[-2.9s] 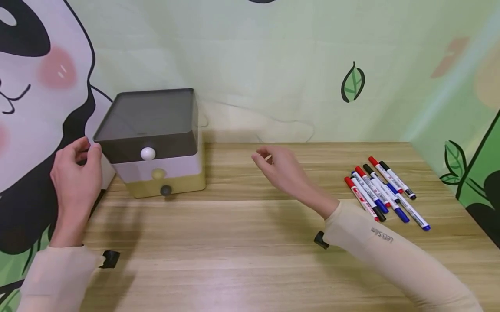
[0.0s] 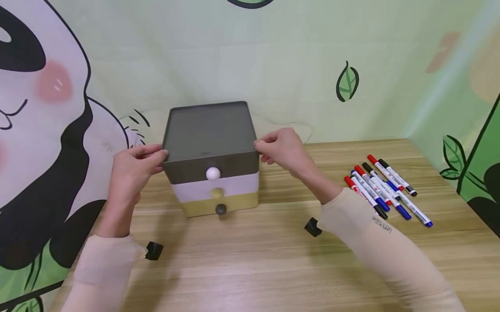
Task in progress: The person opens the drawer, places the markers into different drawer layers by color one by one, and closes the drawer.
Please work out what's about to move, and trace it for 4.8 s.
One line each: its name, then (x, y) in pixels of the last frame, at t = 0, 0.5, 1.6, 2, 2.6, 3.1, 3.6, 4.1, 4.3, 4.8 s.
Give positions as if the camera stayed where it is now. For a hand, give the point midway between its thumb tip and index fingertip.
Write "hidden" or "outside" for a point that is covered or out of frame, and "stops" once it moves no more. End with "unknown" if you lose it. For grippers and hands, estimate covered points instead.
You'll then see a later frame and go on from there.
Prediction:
three-tier drawer organizer: (212, 159) (235, 158) (278, 157) stops
gray drawer with white knob: (212, 168) (235, 169) (281, 167) stops
left hand: (168, 150) (191, 150) (234, 148) stops
right hand: (253, 148) (275, 148) (317, 147) (318, 146) (319, 154) (296, 169) (279, 171) (275, 172) stops

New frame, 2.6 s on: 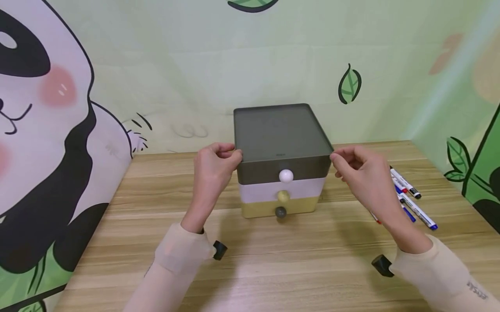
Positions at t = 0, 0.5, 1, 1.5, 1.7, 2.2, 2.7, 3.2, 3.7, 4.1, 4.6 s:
gray drawer with white knob: (284, 170) (284, 170) (284, 170) (285, 170) (285, 170) (285, 170) (285, 173) (287, 176) (288, 181) (289, 185) (291, 190)
right hand: (322, 157) (299, 173) (282, 175) (278, 175) (278, 175) (277, 175) (278, 179) (281, 184) (282, 191) (285, 199) (287, 209)

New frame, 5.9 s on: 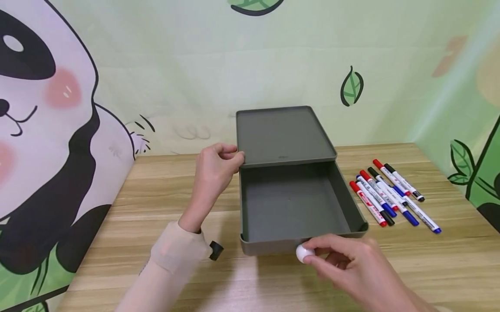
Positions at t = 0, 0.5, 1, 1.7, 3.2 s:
right hand: (296, 249) (300, 257) (302, 254) (323, 255) (404, 214)

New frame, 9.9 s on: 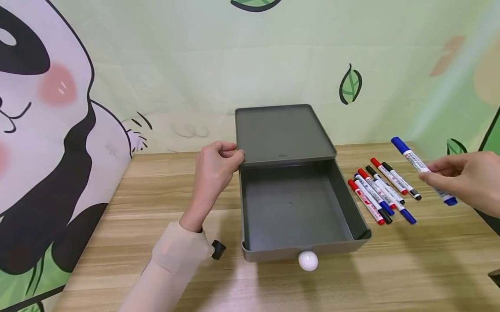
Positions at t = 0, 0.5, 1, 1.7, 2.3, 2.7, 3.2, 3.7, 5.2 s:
white marker with blue cap: (423, 171) (410, 172) (395, 174) (371, 179) (336, 186) (315, 195) (314, 195) (290, 218) (290, 218)
right hand: (411, 173) (397, 175) (381, 177) (361, 186) (328, 193) (308, 201) (306, 199) (310, 192) (353, 176)

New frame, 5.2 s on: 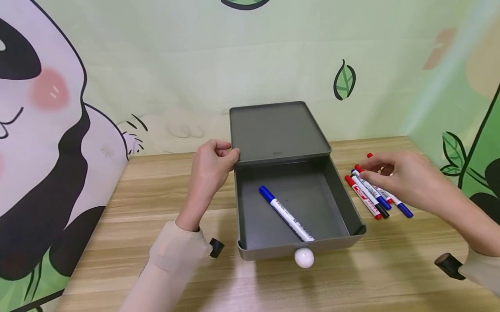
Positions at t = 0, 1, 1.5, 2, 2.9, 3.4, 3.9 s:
right hand: (348, 172) (389, 165) (404, 166) (401, 169) (383, 189) (382, 195) (383, 197)

